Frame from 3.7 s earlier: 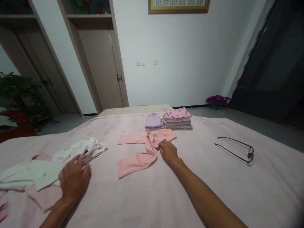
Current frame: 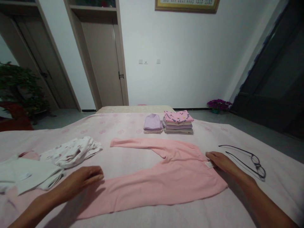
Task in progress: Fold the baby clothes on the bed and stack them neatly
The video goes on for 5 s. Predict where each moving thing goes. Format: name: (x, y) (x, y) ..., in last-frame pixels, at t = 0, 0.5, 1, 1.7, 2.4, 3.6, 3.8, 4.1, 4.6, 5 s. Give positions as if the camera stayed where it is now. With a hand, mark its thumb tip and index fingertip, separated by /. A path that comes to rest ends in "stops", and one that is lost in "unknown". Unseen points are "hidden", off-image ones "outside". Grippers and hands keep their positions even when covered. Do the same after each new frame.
white patterned baby garment: (74, 152) (74, 152) (74, 152) (74, 152) (74, 152) (63, 151) (70, 152) stops
left hand: (103, 177)/(99, 182) (114, 142)/(112, 141) (114, 133)/(114, 134) unknown
right hand: (206, 153)/(209, 161) (191, 143)/(193, 146) (193, 141)/(194, 143) (193, 141)/(194, 141) (177, 149)/(174, 144) (181, 148)/(181, 142) (182, 147)/(182, 142) (181, 167)/(183, 169) (180, 199)/(181, 202) (173, 201)/(170, 200)

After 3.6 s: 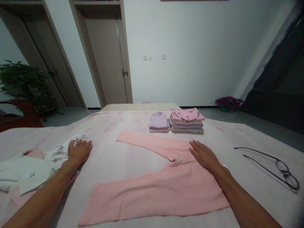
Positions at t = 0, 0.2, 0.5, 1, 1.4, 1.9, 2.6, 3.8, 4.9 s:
white patterned baby garment: (66, 150) (73, 151) stops
left hand: (94, 146)/(94, 143) (104, 148)/(105, 145) (120, 171)/(118, 172) (114, 177)/(110, 181) (124, 199)/(124, 199) (98, 188)/(96, 194) (125, 135)/(120, 135) (109, 183)/(102, 186) (148, 207)/(155, 203)
right hand: (191, 150)/(191, 143) (193, 148)/(192, 143) (195, 173)/(197, 176) (196, 213)/(197, 217) (189, 217)/(184, 214) (186, 196)/(182, 200) (207, 146)/(210, 150) (213, 157)/(217, 154) (190, 179)/(185, 166)

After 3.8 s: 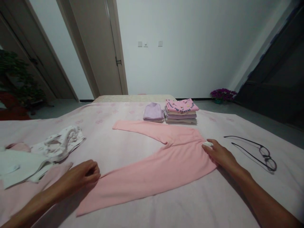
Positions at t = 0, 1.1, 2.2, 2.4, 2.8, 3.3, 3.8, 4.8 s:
pink baby leggings: (167, 152) (165, 153) (166, 152) (166, 152) (166, 152) (166, 152) (166, 150) (162, 160)
left hand: (100, 172)/(93, 176) (138, 192)/(145, 188) (148, 201)/(156, 174) (137, 212)/(149, 183) (139, 204)/(150, 176) (117, 158)/(123, 150) (128, 122)/(129, 120) (102, 160)/(100, 158)
right hand: (203, 145)/(207, 142) (180, 165)/(176, 154) (175, 175)/(170, 157) (190, 163)/(187, 150) (182, 151)/(178, 141) (190, 139)/(188, 136) (191, 129)/(188, 127) (212, 145)/(209, 145)

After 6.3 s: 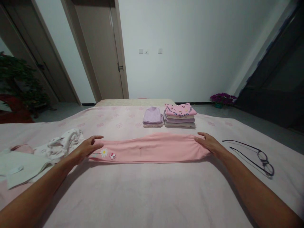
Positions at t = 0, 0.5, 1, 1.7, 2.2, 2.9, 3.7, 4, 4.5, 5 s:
pink baby leggings: (152, 149) (152, 151) (151, 151) (151, 151) (154, 151) (151, 152) (153, 155) stops
left hand: (105, 144)/(103, 139) (103, 146)/(103, 140) (125, 161)/(125, 163) (124, 162)/(123, 164) (141, 164)/(146, 150) (100, 160)/(103, 161) (107, 142)/(106, 140) (105, 144)/(106, 139) (142, 161)/(146, 148) (124, 151)/(126, 148)
right hand: (195, 137)/(197, 133) (200, 147)/(202, 138) (179, 161)/(180, 163) (184, 161)/(184, 165) (180, 160)/(177, 147) (202, 158)/(196, 158) (198, 143)/(194, 138) (196, 144)/(195, 141) (170, 162)/(166, 150) (184, 153)/(184, 143)

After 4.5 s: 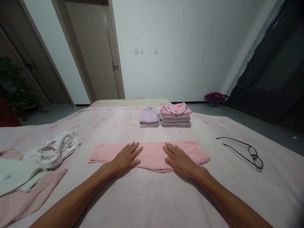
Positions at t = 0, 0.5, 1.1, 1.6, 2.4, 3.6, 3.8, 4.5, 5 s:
left hand: (139, 161)/(143, 148) (120, 152)/(123, 149) (97, 150)/(94, 153) (102, 144)/(98, 146) (106, 145)/(106, 140) (127, 158)/(130, 147) (123, 155)/(125, 148) (159, 180)/(161, 170) (165, 173)/(167, 174)
right hand: (167, 161)/(163, 149) (180, 151)/(181, 141) (180, 150)/(180, 142) (180, 150)/(180, 142) (180, 150)/(180, 142) (154, 162)/(151, 150) (164, 158)/(159, 150) (167, 155)/(164, 146) (167, 155)/(164, 146)

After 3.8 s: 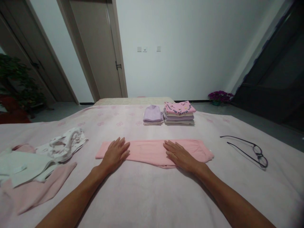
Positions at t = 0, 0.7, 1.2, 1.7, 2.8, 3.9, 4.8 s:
left hand: (129, 151)/(130, 144) (164, 175)/(165, 166) (170, 169)/(171, 170) (176, 177)/(173, 168) (177, 196)/(174, 183) (111, 145)/(109, 139) (109, 144)/(103, 147)
right hand: (168, 155)/(163, 147) (171, 152)/(168, 143) (171, 152)/(168, 143) (171, 152)/(169, 143) (166, 159)/(163, 147) (183, 149)/(184, 140) (195, 142)/(194, 140)

